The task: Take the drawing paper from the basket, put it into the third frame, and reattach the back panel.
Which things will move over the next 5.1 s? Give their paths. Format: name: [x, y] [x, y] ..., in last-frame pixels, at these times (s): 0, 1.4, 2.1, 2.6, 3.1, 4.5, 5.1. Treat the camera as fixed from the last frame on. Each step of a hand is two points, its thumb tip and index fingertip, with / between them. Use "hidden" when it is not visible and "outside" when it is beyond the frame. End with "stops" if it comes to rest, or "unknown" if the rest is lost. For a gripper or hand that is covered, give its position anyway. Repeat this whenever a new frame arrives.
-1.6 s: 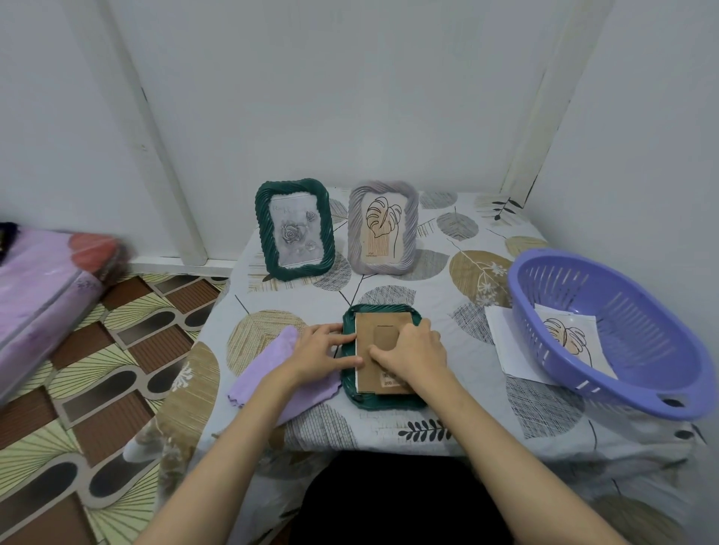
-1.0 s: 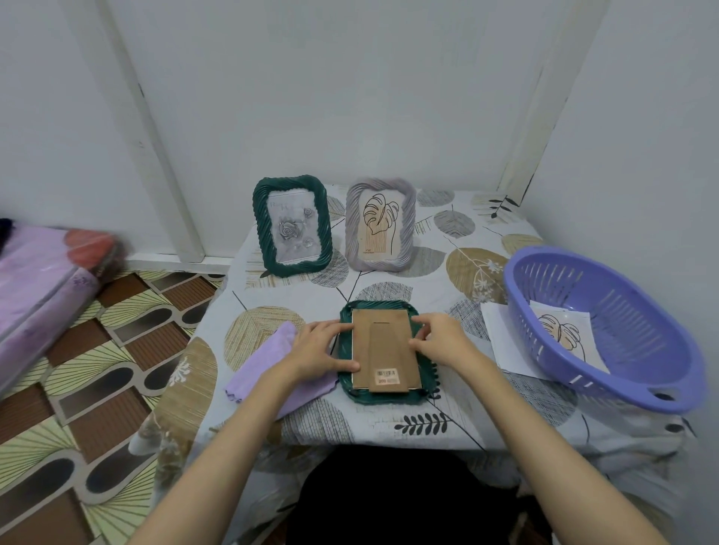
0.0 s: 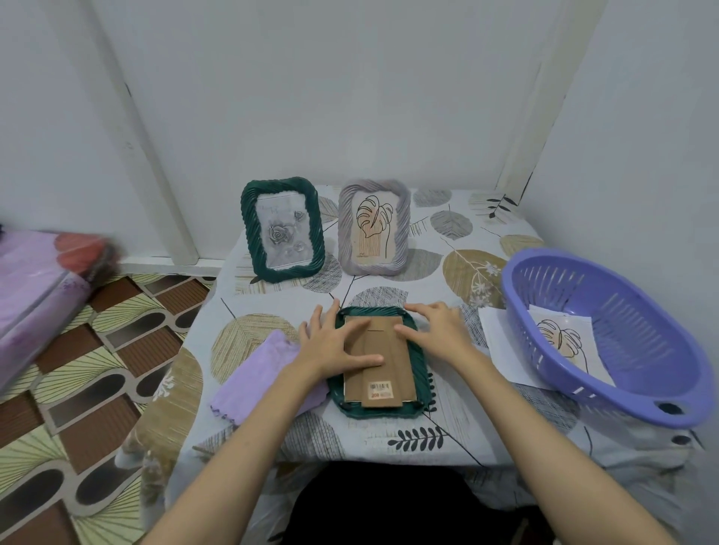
left hand: [381, 358]/[370, 317] [362, 331]/[346, 301] [361, 332]/[348, 315] [390, 385]/[376, 339] [389, 387]/[375, 342] [388, 384]/[374, 342] [353, 404]/[354, 371]
right hand: [396, 325]/[405, 302] [388, 337]/[399, 308] [390, 337]/[399, 308] [410, 393]/[403, 366] [412, 406]/[400, 371] [409, 389]/[401, 372] [389, 403]/[373, 374]

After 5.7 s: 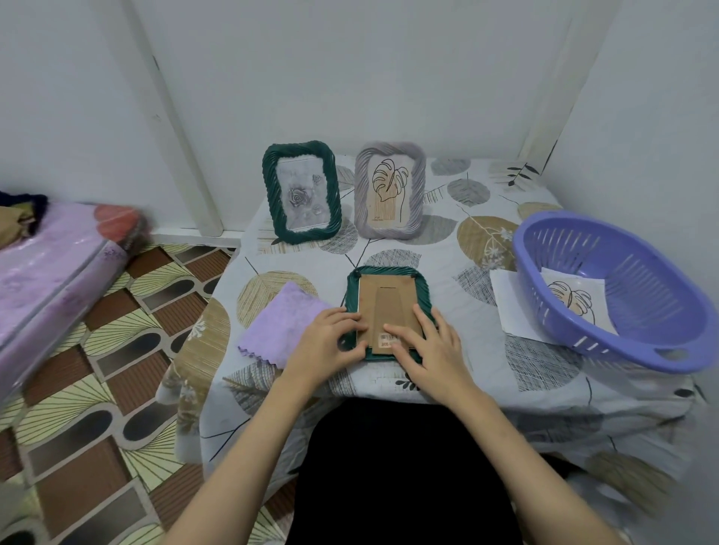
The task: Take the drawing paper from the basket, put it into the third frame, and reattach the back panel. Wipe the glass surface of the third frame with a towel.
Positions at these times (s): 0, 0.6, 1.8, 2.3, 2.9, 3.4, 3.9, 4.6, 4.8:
green picture frame with cat drawing: [388, 312] [388, 311] [398, 289] [449, 307] [429, 320] [407, 330] [409, 348] stops
brown cardboard back panel: [388, 312] [387, 313] [397, 296] hidden hidden hidden hidden hidden hidden
lilac towel: [281, 325] [281, 325] [281, 325] [281, 325] [281, 325] [306, 321] [344, 284] [381, 288] [397, 298]
left hand: [367, 344]/[364, 330] [368, 345]/[367, 314] [372, 313]/[349, 259] [420, 323]/[410, 260] [340, 303]/[330, 281] [305, 306]/[292, 306] [341, 266]/[318, 261] [370, 269]/[366, 261] [388, 284]/[390, 254]
right hand: [395, 345]/[384, 326] [397, 345]/[384, 325] [406, 298]/[413, 260] [444, 273]/[446, 238] [453, 307]/[461, 274] [437, 316]/[441, 294] [398, 285]/[402, 262] [396, 277]/[398, 257] [409, 264]/[392, 263]

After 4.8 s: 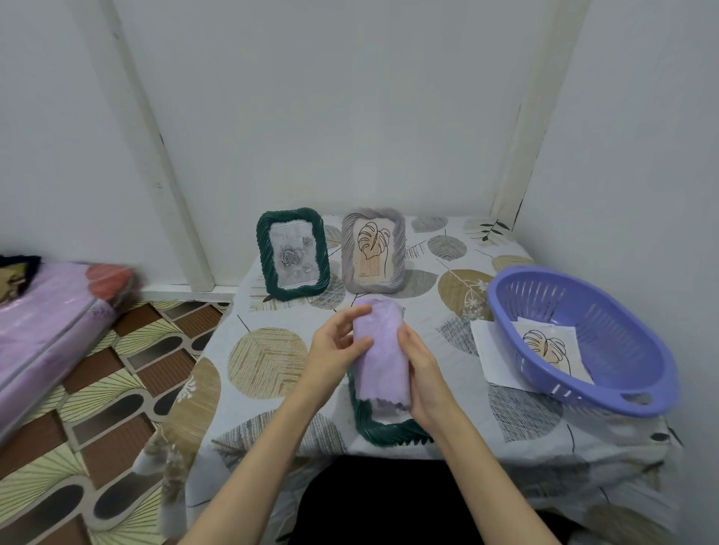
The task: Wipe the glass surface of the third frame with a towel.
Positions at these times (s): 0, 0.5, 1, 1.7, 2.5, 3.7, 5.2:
green picture frame with cat drawing: [389, 411] [389, 411] [392, 384] [392, 374] [383, 347] [380, 360] [378, 361]
lilac towel: [382, 353] [403, 359] [411, 369] [402, 351] [390, 319] [386, 352] [380, 373]
left hand: [373, 340]/[374, 311] [381, 350]/[381, 321] [386, 403]/[372, 349] [370, 402]/[361, 334] [372, 382]/[358, 319] [371, 382]/[350, 332] [367, 398]/[352, 336]
right hand: [391, 321]/[376, 320] [406, 341]/[395, 335] [400, 379]/[406, 348] [392, 367]/[392, 340] [386, 332]/[393, 312] [387, 360]/[386, 349] [373, 390]/[370, 395]

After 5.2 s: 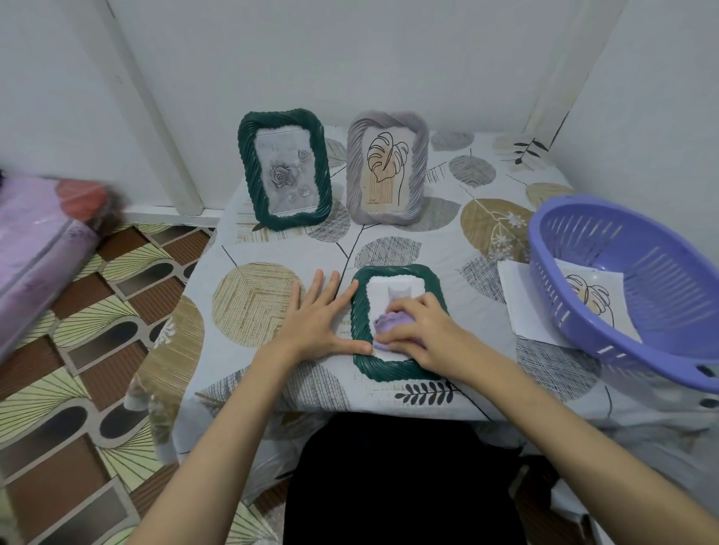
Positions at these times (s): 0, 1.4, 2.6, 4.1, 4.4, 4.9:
green picture frame with cat drawing: [399, 321] [400, 322] [402, 324] [400, 322] [404, 323] [428, 284]
lilac towel: [394, 327] [425, 320] [421, 325] [303, 310] [282, 312] [282, 312]
left hand: [376, 353]/[359, 277] [377, 354]/[358, 277] [383, 349]/[361, 276] [323, 297]/[319, 267] [389, 340]/[368, 273] [402, 311]/[384, 233]
right hand: [384, 343]/[379, 345] [412, 339]/[409, 337] [426, 312]/[428, 281] [421, 324]/[432, 289] [429, 314]/[440, 281] [480, 260]/[473, 240]

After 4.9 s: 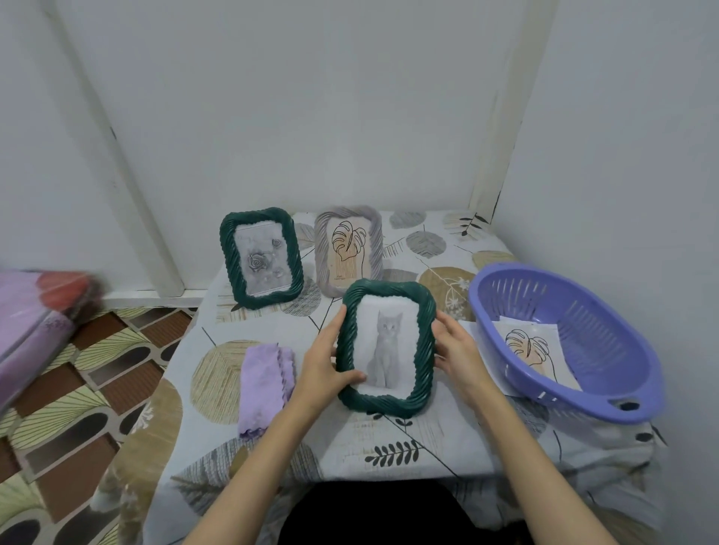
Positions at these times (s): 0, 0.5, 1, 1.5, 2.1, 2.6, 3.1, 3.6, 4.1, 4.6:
green picture frame with cat drawing: [385, 347] [383, 315] [394, 313] [406, 262] [433, 254] stops
purple plastic basket: [564, 340] [564, 340] [564, 340] [564, 340] [564, 340] [564, 340] [564, 340] [564, 340] [568, 341] [588, 335]
left hand: [367, 374]/[345, 306] [375, 353]/[344, 288] [373, 342]/[351, 276] [389, 287]/[374, 226] [408, 269]/[405, 225] [410, 272]/[407, 229] [411, 273]/[408, 231] [418, 302]/[416, 273] [495, 368]/[461, 321] [490, 374]/[482, 325]
right hand: [429, 323]/[422, 306] [405, 307]/[437, 248] [415, 297]/[448, 239] [429, 262]/[435, 210] [453, 252]/[464, 211] [455, 254]/[468, 215] [458, 257]/[468, 216] [456, 276]/[451, 235] [627, 375]/[628, 345] [671, 383]/[679, 348]

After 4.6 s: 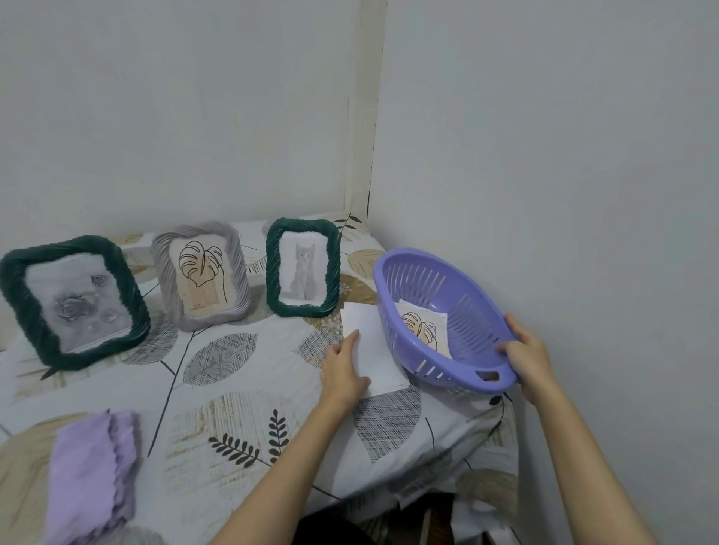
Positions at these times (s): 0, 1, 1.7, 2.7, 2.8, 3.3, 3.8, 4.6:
lilac towel: [91, 475] [91, 475] [91, 475] [91, 475] [91, 475] [91, 475] [91, 475] [124, 431]
purple plastic basket: [445, 320] [420, 336] [420, 336] [420, 336] [420, 336] [409, 329] stops
white paper sheets with cat drawing: [373, 348] [368, 287] [411, 325] [409, 341] [409, 344] [401, 343] stops
left hand: [367, 379]/[356, 331] [371, 331]/[354, 260] [393, 318]/[398, 296] [390, 348]/[382, 322] [392, 346]/[385, 329] [350, 321]/[340, 297] [125, 402]/[127, 378] [76, 445]/[99, 444]
right hand: [505, 351]/[508, 319] [425, 304]/[428, 271] [425, 329]/[426, 290] [434, 333]/[414, 314] [428, 343]/[413, 320] [473, 329]/[463, 305] [283, 358]/[265, 346] [152, 456]/[110, 427]

